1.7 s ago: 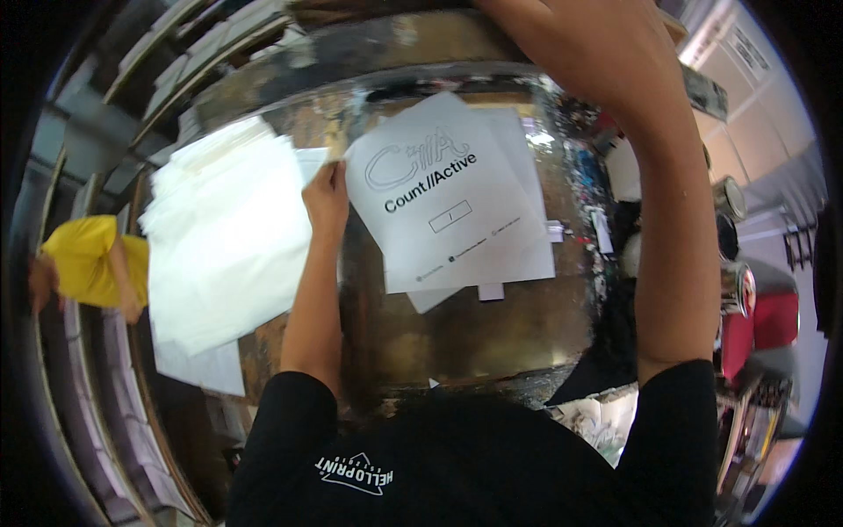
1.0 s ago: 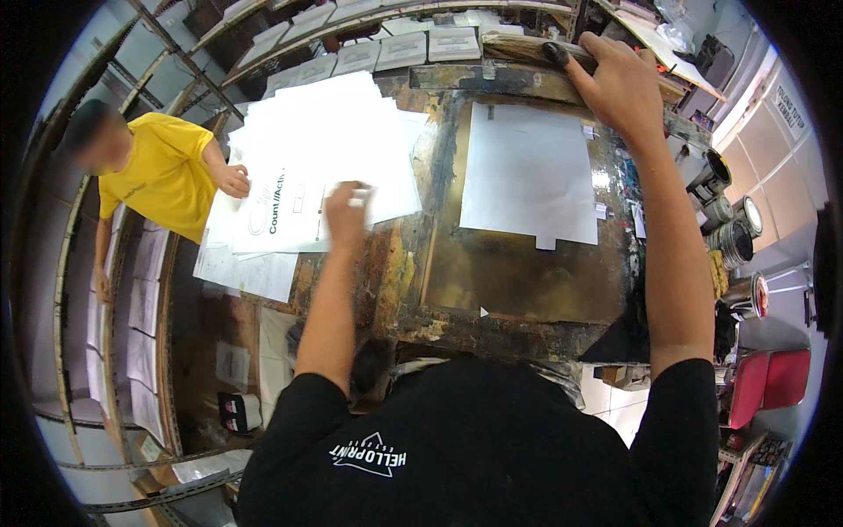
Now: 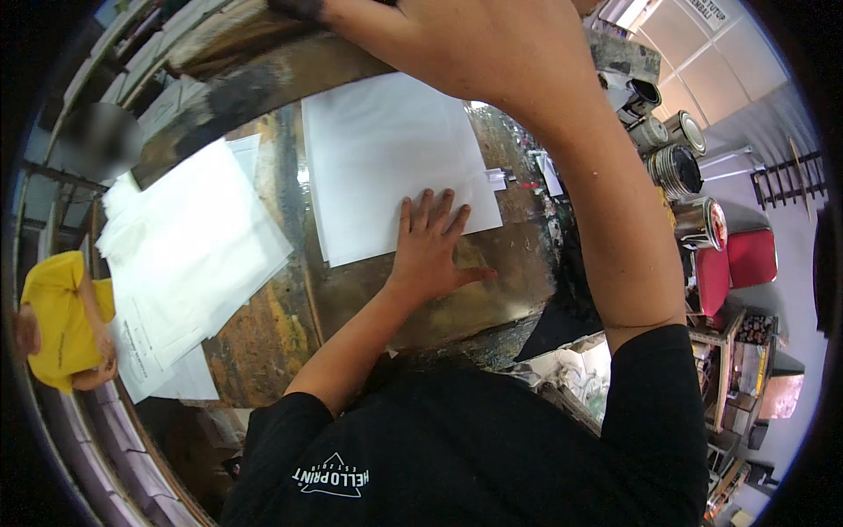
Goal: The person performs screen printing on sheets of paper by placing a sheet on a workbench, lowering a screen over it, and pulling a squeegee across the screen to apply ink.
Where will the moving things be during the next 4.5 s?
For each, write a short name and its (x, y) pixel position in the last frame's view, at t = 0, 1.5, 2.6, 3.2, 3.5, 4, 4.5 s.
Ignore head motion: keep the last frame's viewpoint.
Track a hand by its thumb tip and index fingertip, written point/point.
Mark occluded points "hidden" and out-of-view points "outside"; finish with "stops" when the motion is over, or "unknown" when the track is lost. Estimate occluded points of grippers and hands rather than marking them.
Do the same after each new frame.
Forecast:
wooden screen printing frame: (283, 79) (396, 162) (402, 164) (326, 61) (302, 49) (328, 72) (317, 103)
wooden squeegee: (263, 26) (385, 68) (427, 220) outside outside (381, 2) (372, 27)
translucent white sheet: (395, 167) hidden hidden (393, 170) (391, 167) (219, 283) (149, 362)
left hand: (484, 277)/(459, 207) (366, 317)/(301, 266) (355, 295)/(297, 254) (303, 118)/(298, 122) (319, 112)/(314, 110) (173, 332)/(175, 336) (361, 263)/(315, 218)
right hand: outside/(424, 0) (399, 72)/(383, 55) (429, 235)/(428, 214) outside outside (411, 12)/outside (377, 22)/outside

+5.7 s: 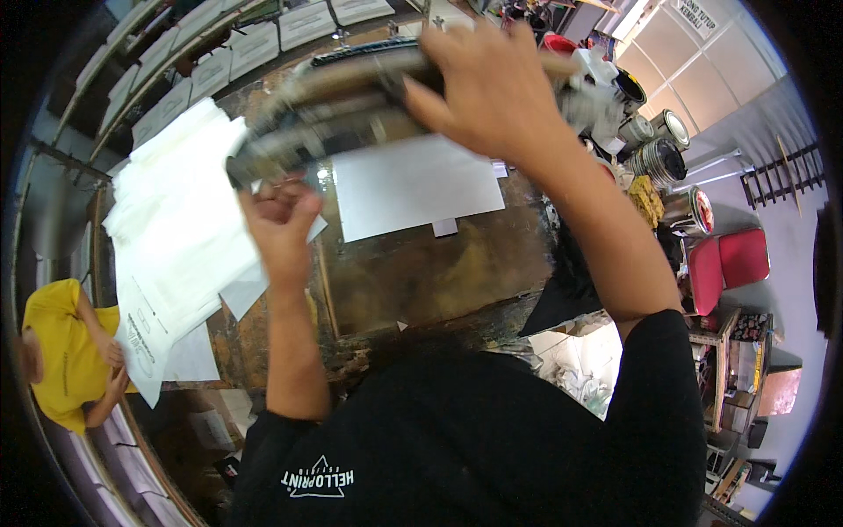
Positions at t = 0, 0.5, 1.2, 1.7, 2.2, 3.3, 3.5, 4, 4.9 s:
wooden screen printing frame: (395, 121) (411, 150) (414, 154) (405, 110) (359, 14) (352, 52) (366, 53) (348, 34) (343, 40)
wooden squeegee: (421, 72) (438, 210) (400, 85) (440, 136) outside (417, 0) (401, 4) outside outside
translucent white sheet: (416, 184) (416, 184) (416, 184) (416, 184) (414, 158) (201, 270) stops
translucent white sheet: (250, 287) (250, 287) (250, 287) (250, 287) hidden (284, 213) (329, 202) (345, 195) (328, 225)
left hand: (360, 193)/(308, 162) (371, 283)/(318, 242) (369, 290)/(311, 243) (316, 212)/(254, 182) (349, 105)/(341, 99) (383, 249)/(332, 201) (449, 246)/(408, 183) (468, 254)/(435, 188) (270, 149)/(240, 140)
right hand: (403, 90)/(429, 57) (455, 218)/(441, 196) (413, 93)/(398, 73) (448, 148)/(453, 112) outside (417, 5)/outside outside/(455, 3) outside outside

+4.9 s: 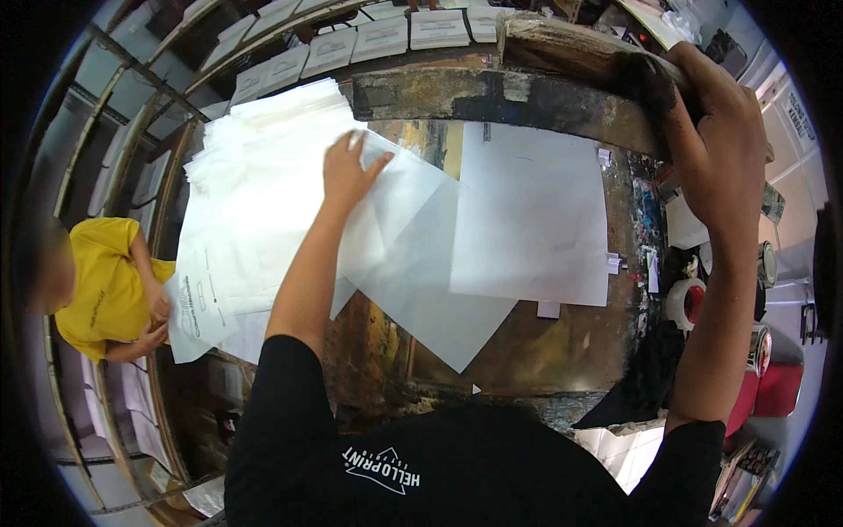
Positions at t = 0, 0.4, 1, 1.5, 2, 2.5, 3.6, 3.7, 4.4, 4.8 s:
wooden screen printing frame: (533, 99) (534, 106) (571, 127) (618, 138) (581, 125) (547, 196) (528, 220) (529, 222) (550, 214) (571, 162)
wooden squeegee: (632, 69) (631, 79) (630, 94) (622, 87) (572, 72) (594, 190) (544, 182) (545, 191) (564, 294) (613, 110)
translucent white sheet: (428, 257) (427, 252) (473, 249) (542, 221) (542, 220) (542, 296) stops
left hand: (389, 158)/(357, 136) (396, 164)/(385, 164) (497, 167)/(483, 141) (567, 324)/(565, 247) (580, 329)/(577, 250) (449, 269)/(392, 193) (456, 344)/(418, 282) (456, 344)/(418, 282) (463, 313)/(414, 250) (444, 150)/(437, 150)
right hand: (649, 84)/(671, 65) (649, 87)/(665, 68) (637, 96)/(659, 69) (653, 72)/(675, 110) (630, 72)/(661, 105) (596, 217)/(611, 170) (555, 188)/(551, 167) (556, 201)/(552, 181) (549, 307)/(572, 285) (611, 104)/(653, 113)

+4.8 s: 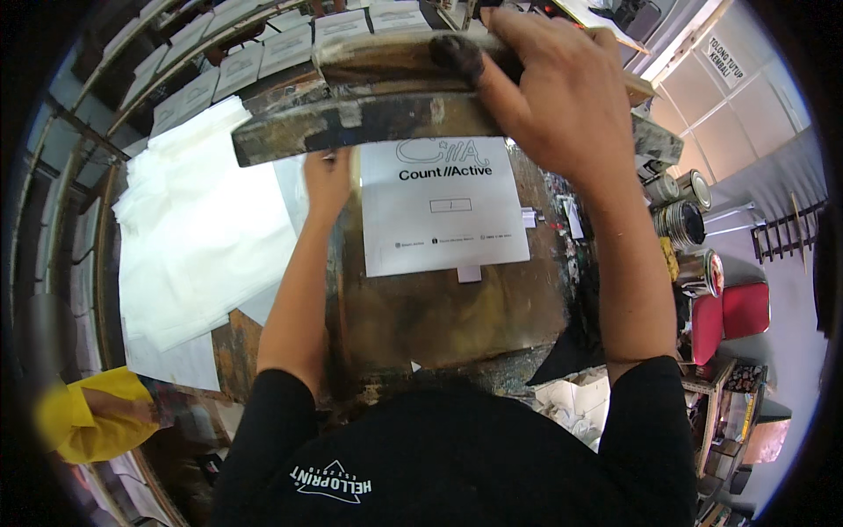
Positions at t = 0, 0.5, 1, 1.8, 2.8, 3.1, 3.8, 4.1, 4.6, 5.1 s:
wooden screen printing frame: (435, 116) (393, 68) (406, 120) (426, 100) (435, 87) (392, 75) (445, 189) (443, 190) (437, 194) (445, 181)
wooden squeegee: (468, 58) (459, 18) (476, 68) (471, 53) (426, 37) (376, 30) (465, 223) (460, 248) (436, 116) (471, 236)
translucent white sheet: (443, 200) (398, 183) (203, 283) (174, 322) (174, 322) (174, 322) (174, 322) (174, 322) hidden hidden
translucent white sheet: (290, 198) (290, 198) (290, 198) (338, 206) (444, 191) (444, 191) hidden hidden hidden hidden
left hand: (343, 143)/(338, 145) (307, 155)/(302, 158) (164, 282)/(150, 288) (370, 152)/(357, 157) (511, 286)/(495, 205) (519, 292)/(502, 213) (385, 306)/(332, 258) (388, 319)/(335, 267) (386, 330)/(331, 273) (388, 305)/(330, 250)
right hand: (460, 52)/(514, 53) outside/(496, 31) (485, 76)/(501, 35) (452, 28)/(517, 54) (449, 22)/(515, 74) outside/(492, 50) (478, 238)/(471, 207) (476, 246)/(464, 236) (447, 124)/(437, 103) (487, 250)/(476, 218)

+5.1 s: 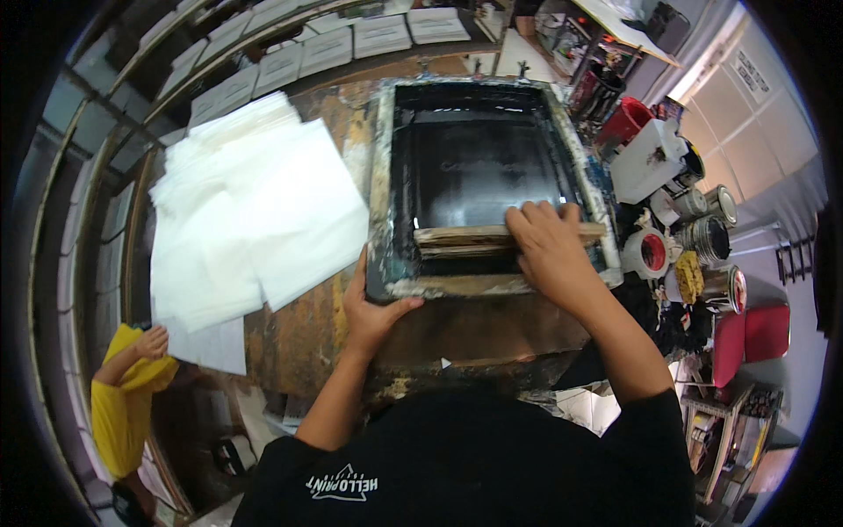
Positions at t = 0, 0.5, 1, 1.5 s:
wooden screen printing frame: (485, 184) (472, 88) (472, 52) (461, 106)
wooden squeegee: (507, 238) (512, 39) (518, 49) (523, 58)
translucent white sheet: hidden (481, 198) (463, 192) (270, 271)
left hand: (424, 300)/(371, 244) (403, 135)/(399, 128) (386, 130)/(380, 132) (198, 303)/(196, 308)
right hand: (522, 253)/(513, 221) (515, 16)/(558, 44) outside/(559, 39) (527, 52)/(553, 43)

